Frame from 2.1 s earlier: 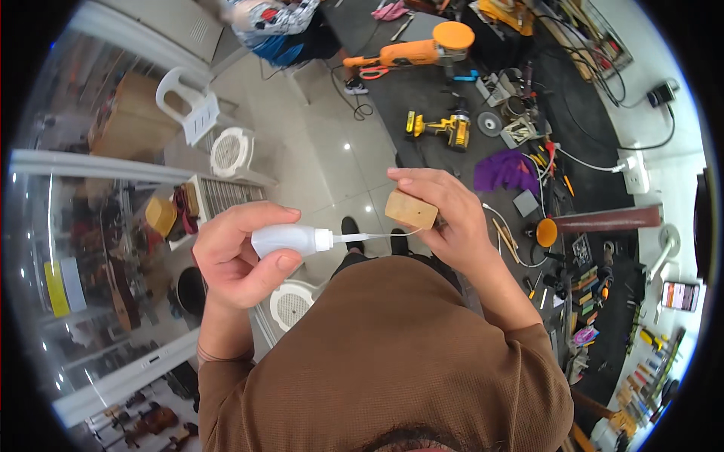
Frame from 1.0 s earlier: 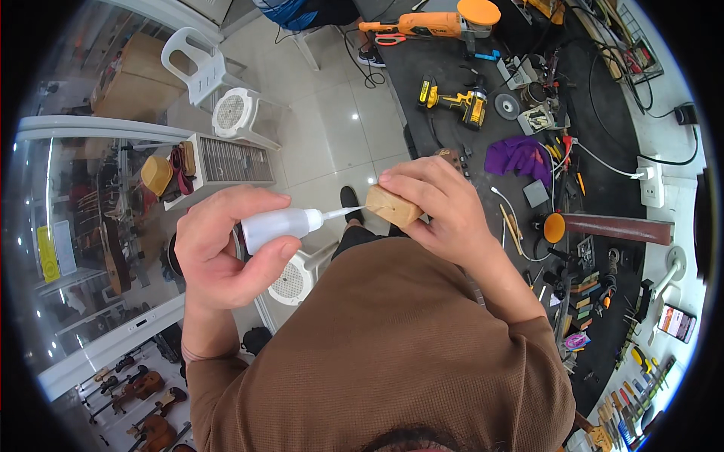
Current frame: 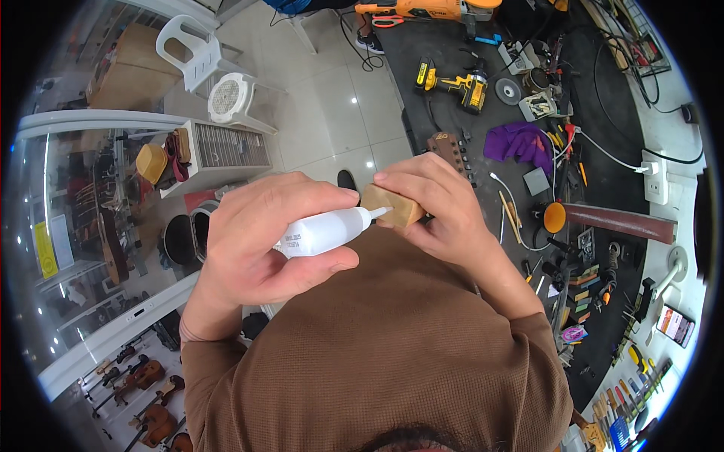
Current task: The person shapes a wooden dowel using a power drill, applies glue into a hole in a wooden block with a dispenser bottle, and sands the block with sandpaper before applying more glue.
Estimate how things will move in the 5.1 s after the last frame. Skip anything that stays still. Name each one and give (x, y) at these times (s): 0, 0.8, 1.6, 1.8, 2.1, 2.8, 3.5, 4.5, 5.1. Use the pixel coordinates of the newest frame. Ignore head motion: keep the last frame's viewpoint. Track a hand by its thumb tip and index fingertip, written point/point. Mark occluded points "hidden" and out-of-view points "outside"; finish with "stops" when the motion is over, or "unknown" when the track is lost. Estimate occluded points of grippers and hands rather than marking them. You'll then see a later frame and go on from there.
white glue bottle with thin nozzle: (324, 232) (317, 236) (316, 226) (318, 226) (320, 224) (318, 225) (314, 223) (313, 221) (306, 215)
small wooden block: (391, 208) (395, 208) (396, 203) (398, 203) (400, 202) (402, 201) (404, 200) stops
left hand: (363, 264)/(341, 192) (348, 250)/(336, 197) (350, 240)/(331, 187) (355, 240)/(334, 184) (360, 240)/(336, 182) (358, 242)/(329, 186) (351, 239)/(326, 182) (356, 251)/(312, 178) (340, 239)/(291, 163)
right hand: (394, 215)/(375, 176) (393, 219)/(379, 178) (395, 213)/(383, 173) (396, 213)/(384, 173) (396, 213)/(388, 172) (399, 211)/(390, 171) stops

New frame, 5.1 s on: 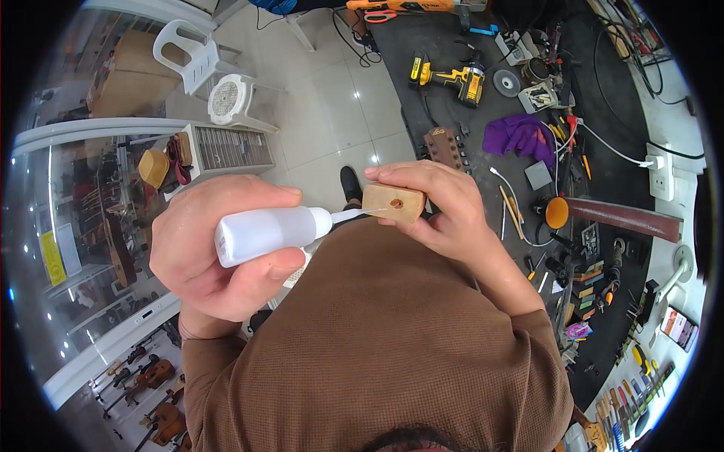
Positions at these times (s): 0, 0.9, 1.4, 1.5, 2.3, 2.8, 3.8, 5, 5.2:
white glue bottle with thin nozzle: (274, 233) (262, 204) (261, 207) (264, 206) (247, 181) (261, 177) (263, 170) (282, 158) (291, 157)
left hand: (301, 258)/(263, 179) (264, 216)/(265, 162) (262, 221)/(263, 166) (266, 219)/(265, 164) (224, 189)/(255, 143) (239, 183)/(276, 150) (244, 169)/(281, 147) (251, 147)/(292, 135) (260, 146)/(297, 137)

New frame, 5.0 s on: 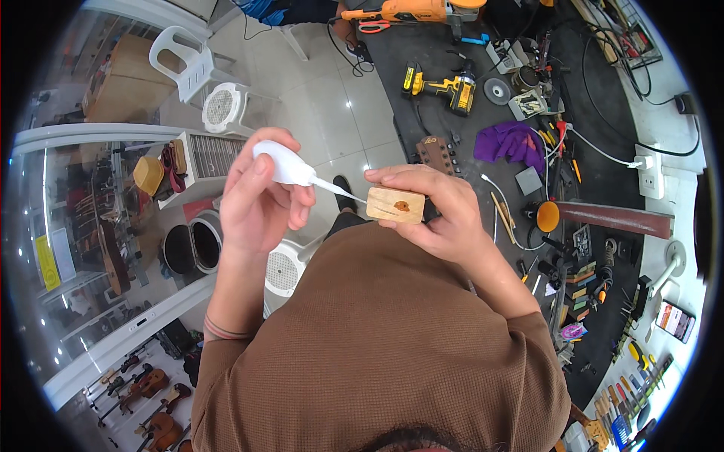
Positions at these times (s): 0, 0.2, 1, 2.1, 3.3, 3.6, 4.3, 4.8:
white glue bottle with thin nozzle: (285, 165) (292, 165) (354, 114) (441, 60) stops
small wooden block: (395, 206) (394, 203) (443, 192) (485, 116) stops
left hand: (254, 154)/(292, 143) (262, 154)/(297, 145) (338, 132)/(356, 96) (435, 72)/(450, 62) (361, 112)/(375, 103) (367, 119)/(381, 107) (384, 122)/(397, 114) (469, 121)/(483, 118)
right hand: (382, 219)/(382, 180) (381, 217)/(381, 178) (417, 199)/(432, 165) (455, 128)/(482, 115) (471, 123)/(483, 118) (470, 126)/(484, 117) (554, 110)/(560, 107) (538, 134)/(545, 127)

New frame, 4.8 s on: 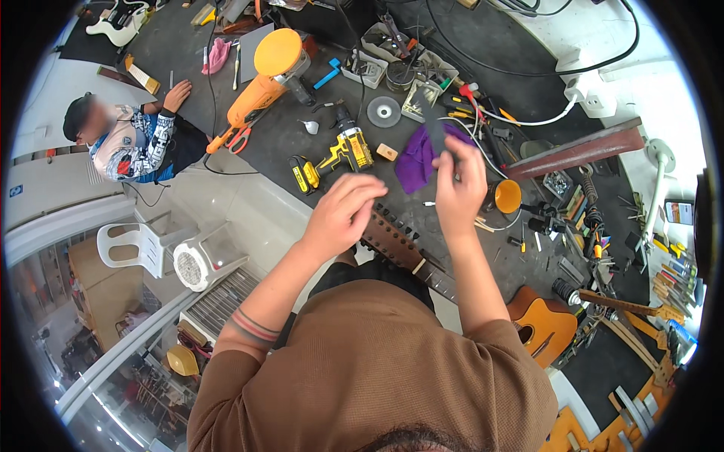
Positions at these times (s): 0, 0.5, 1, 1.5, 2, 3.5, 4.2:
small piece of dark sandpaper: (433, 127) (397, 231) (416, 232) (487, 195) (440, 179) (270, 383) (304, 277)
left hand: (373, 205)/(382, 195) (389, 231)/(382, 231) (413, 211)/(407, 226) (459, 104)/(465, 84) (430, 200)/(435, 183) (267, 391)/(247, 380) (296, 289)/(271, 268)
right hand: (446, 154)/(449, 142) (399, 239)/(403, 232) (423, 233)/(427, 235) (488, 196)/(482, 199) (444, 202)/(448, 192) (280, 386)/(277, 373) (314, 281)/(316, 272)

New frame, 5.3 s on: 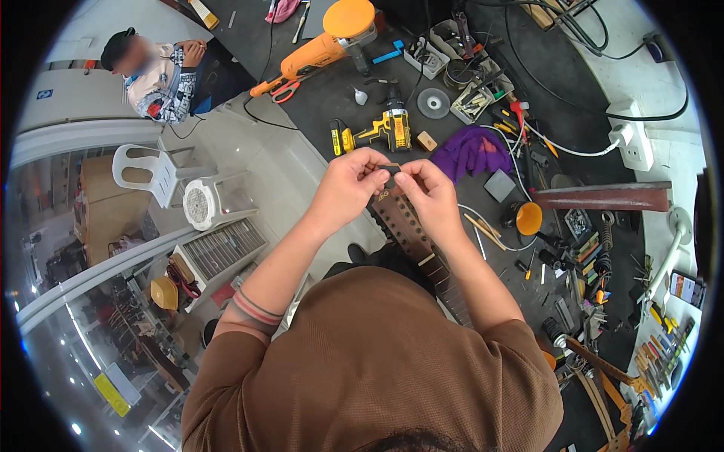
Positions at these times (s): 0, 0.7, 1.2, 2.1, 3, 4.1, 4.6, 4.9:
small wooden block: (427, 140) (427, 140) (424, 150) (222, 348) (207, 334) (213, 336) (205, 330) (213, 333)
small piece of dark sandpaper: (389, 172) (376, 183) (329, 200) (213, 356) (212, 348) hidden hidden hidden
left hand: (387, 175)/(390, 169) (369, 178)/(370, 179) (325, 208)/(330, 202) (215, 361)/(209, 362) (209, 354)/(200, 352) (203, 350)/(193, 346) (211, 357)/(201, 354) (206, 353)/(197, 348)
right hand: (394, 178)/(398, 179) (423, 154)/(437, 132) (413, 153)/(418, 132) (226, 346)/(208, 338) (215, 337)/(197, 328) stops

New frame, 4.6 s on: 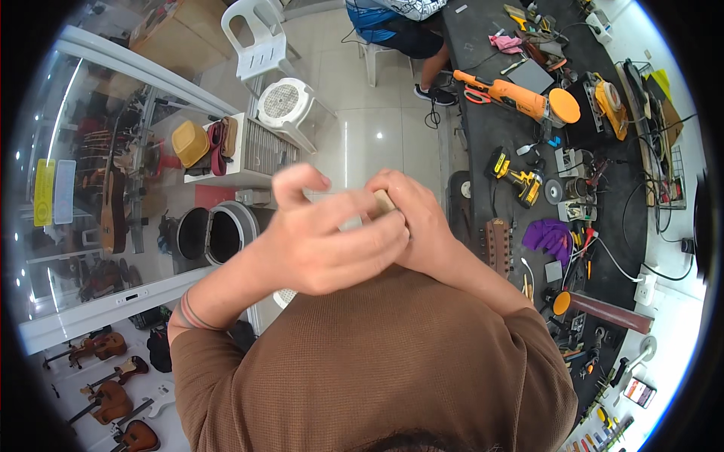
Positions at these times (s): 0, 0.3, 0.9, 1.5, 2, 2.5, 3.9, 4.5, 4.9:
small wooden block: (386, 203) (403, 215) (401, 216) (405, 213) (395, 219) (397, 221) (394, 223) (400, 225) (402, 225)
small piece of dark sandpaper: hidden hidden (392, 211) (391, 201) (398, 230) (380, 195) (390, 233) stops
left hand: (362, 240)/(381, 227) (361, 232)/(381, 216) (357, 243)/(375, 231) (362, 236)/(383, 217) (364, 250)/(381, 234) (358, 249)/(377, 233) (357, 258)/(378, 236) (362, 245)/(386, 226) (362, 248)/(384, 228)
right hand: (365, 224)/(371, 191) (368, 225)/(375, 192) (369, 230)/(374, 196) (374, 230)/(380, 195) (369, 234)/(374, 199) (367, 234)/(370, 201) (368, 235)/(371, 205) (374, 235)/(379, 208) (373, 235)/(380, 208)

